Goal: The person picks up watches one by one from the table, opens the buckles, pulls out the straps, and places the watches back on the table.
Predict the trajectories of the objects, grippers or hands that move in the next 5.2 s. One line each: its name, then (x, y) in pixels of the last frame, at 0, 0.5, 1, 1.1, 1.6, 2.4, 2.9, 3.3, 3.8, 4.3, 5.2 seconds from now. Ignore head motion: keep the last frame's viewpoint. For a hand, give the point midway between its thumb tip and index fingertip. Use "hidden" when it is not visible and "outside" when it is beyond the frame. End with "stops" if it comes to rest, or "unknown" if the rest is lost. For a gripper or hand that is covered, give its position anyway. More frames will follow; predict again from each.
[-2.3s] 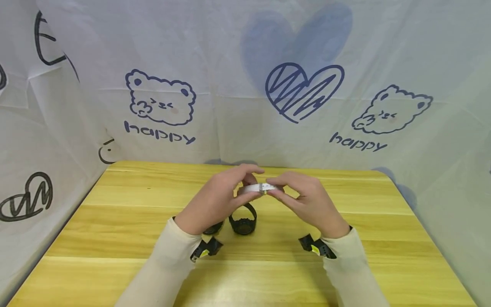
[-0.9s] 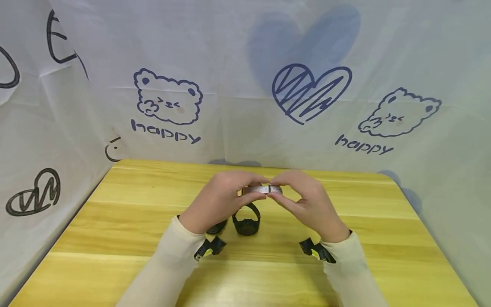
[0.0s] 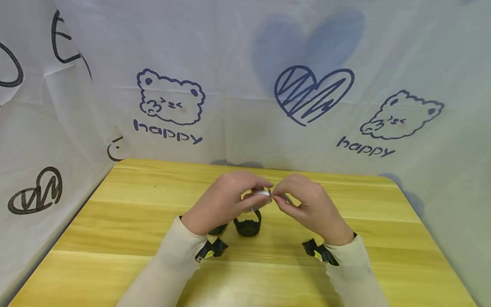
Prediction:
white strap wristwatch: (264, 195) (269, 200) (271, 197) (271, 193) (274, 197) (277, 204) (274, 195) stops
left hand: (268, 192) (264, 198) (266, 197) (265, 196) (266, 196) (271, 203) (268, 194) (272, 190) (273, 191) (265, 197) (270, 196)

